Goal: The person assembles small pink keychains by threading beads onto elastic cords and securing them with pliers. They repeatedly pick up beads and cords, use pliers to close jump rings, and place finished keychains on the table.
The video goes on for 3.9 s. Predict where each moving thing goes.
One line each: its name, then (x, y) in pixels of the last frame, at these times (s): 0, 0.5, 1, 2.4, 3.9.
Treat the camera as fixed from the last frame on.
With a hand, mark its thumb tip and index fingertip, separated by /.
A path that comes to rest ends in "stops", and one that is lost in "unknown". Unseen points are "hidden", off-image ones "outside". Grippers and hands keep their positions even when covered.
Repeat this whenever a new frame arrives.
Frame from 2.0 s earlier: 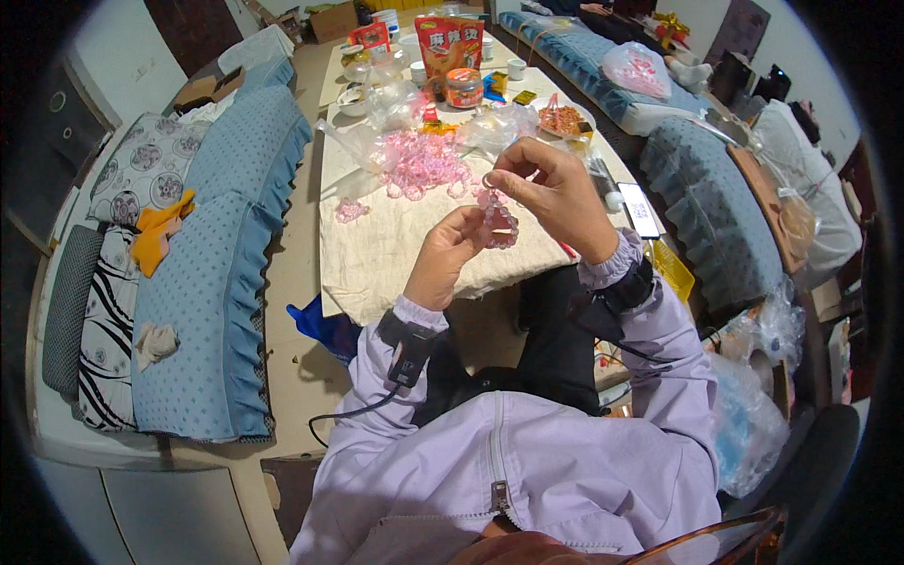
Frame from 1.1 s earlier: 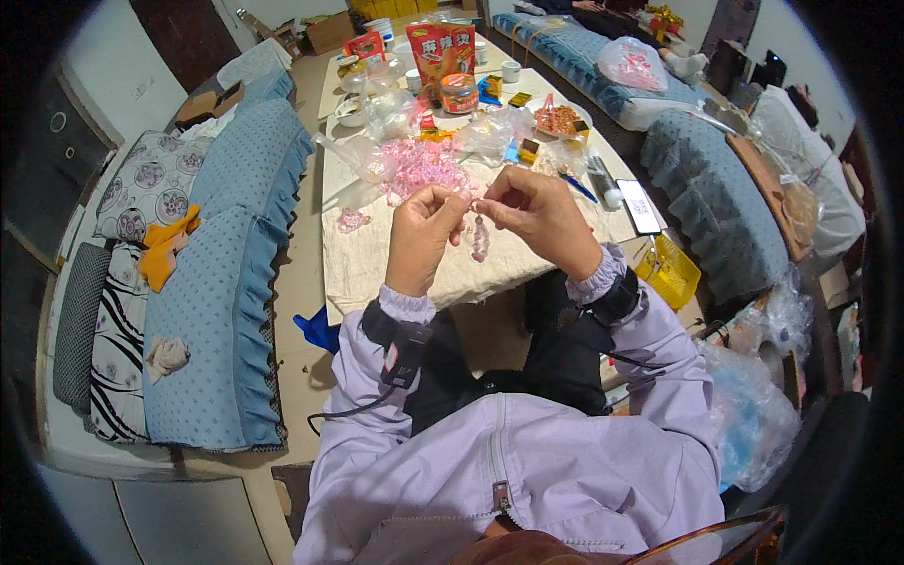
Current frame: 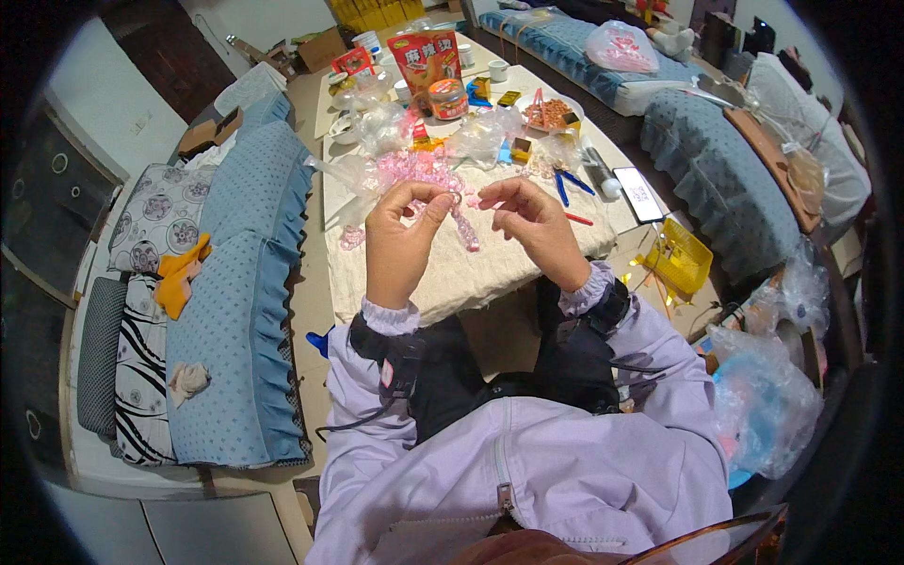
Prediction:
pink beaded keychain: (463, 225) (477, 232) (478, 218) (471, 212) (361, 240)
left hand: (449, 199)/(442, 198) (458, 203)/(454, 200) (478, 239)/(474, 221) (474, 240)/(462, 205) (367, 239)/(359, 237)
right hand: (489, 215)/(485, 200) (469, 204)/(474, 196) (477, 186)/(484, 180) (475, 182)/(486, 172) (544, 219)/(545, 215)

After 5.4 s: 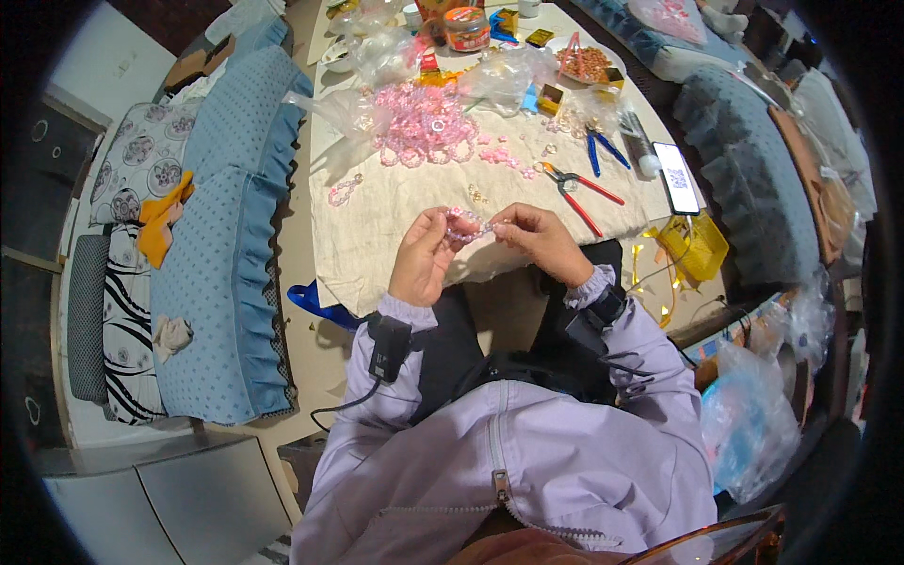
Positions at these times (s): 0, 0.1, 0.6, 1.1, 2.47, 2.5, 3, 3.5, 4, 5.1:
pink beaded keychain: (465, 226) (469, 231) (490, 284) (460, 261) (448, 245) (449, 245) (450, 239) (459, 237) (468, 214) (491, 247)
left hand: (437, 215)/(452, 213) (439, 223)/(453, 219) (479, 262)/(485, 252) (457, 235)/(461, 235) (444, 217)/(448, 219) (444, 217)/(449, 219) (442, 213)/(448, 214) (449, 208)/(458, 207) (453, 203)/(458, 198) (483, 220)/(485, 193)
right hand: (496, 230)/(492, 229) (502, 222)/(499, 220) (492, 261)/(476, 252) (531, 176)/(526, 165) (496, 198)/(495, 185) (497, 198)/(496, 184) (494, 191)/(490, 183) (479, 210)/(476, 195) (486, 205)/(481, 187) (494, 204)/(490, 199)

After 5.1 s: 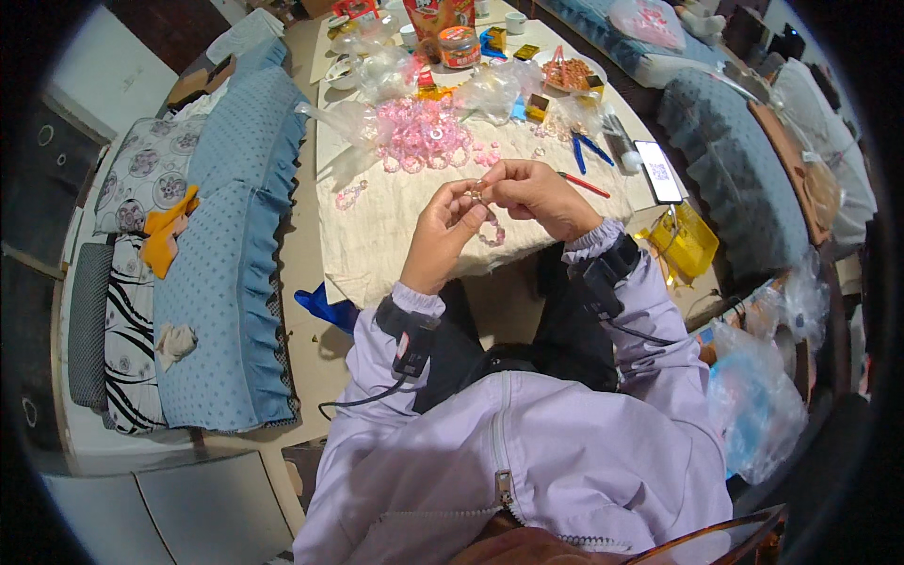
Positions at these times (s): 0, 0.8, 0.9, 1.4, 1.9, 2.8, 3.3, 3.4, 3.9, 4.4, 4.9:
pink beaded keychain: (489, 226) (474, 214) (474, 205) (481, 193) (476, 203) (482, 196) (454, 165) (456, 170) (471, 183) (472, 191) (471, 202)
small gold metal clasp: (479, 189) (484, 177) (483, 174) (478, 171) hidden hidden (480, 151) (478, 152) (480, 158) (477, 161) hidden
left hand: (481, 209)/(481, 187) (468, 201)/(480, 192) (463, 203)/(473, 186) (442, 166)/(465, 164) (479, 189)/(485, 157) (482, 179)/(477, 160) (453, 151)/(441, 146) (455, 152)/(443, 149) (473, 163)/(461, 158) (475, 167)/(471, 159) (472, 173)/(470, 166)
right hand: (490, 194)/(486, 190) (493, 181)/(492, 178) (492, 177)/(490, 175) (482, 175)/(484, 169) (481, 184)/(479, 176) (479, 166)/(471, 165) (486, 150)/(492, 118) (483, 153)/(494, 122) (486, 162)/(509, 138) (480, 169)/(486, 152) (483, 176)/(492, 170)

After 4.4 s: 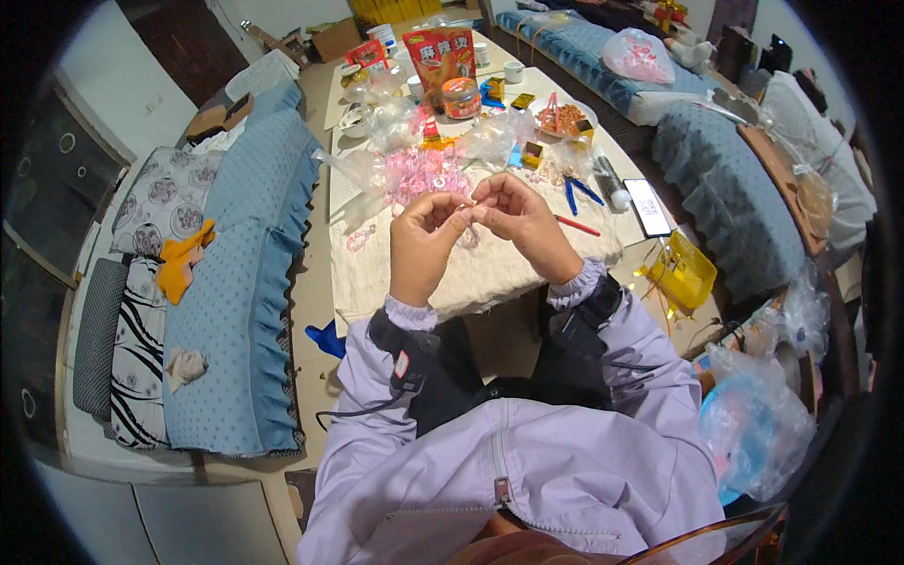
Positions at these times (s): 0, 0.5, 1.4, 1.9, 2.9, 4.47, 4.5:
pink beaded keychain: (468, 233) (466, 244) (468, 252) (471, 260) hidden (447, 286) (448, 286)
small pink charm: hidden hidden hidden hidden (508, 233) (475, 263) (476, 263)
left hand: (469, 212)/(466, 205) (467, 218)/(466, 211) (464, 233)/(459, 229) (468, 235)/(465, 234) (468, 273)/(468, 272) (461, 268)/(456, 264) (461, 269)/(456, 264)
right hand: (473, 213)/(479, 198) (477, 220)/(486, 215) (475, 229)/(482, 224) (478, 239)/(485, 235) (513, 233)/(516, 229) (477, 252)/(475, 254) (477, 253)/(475, 254)

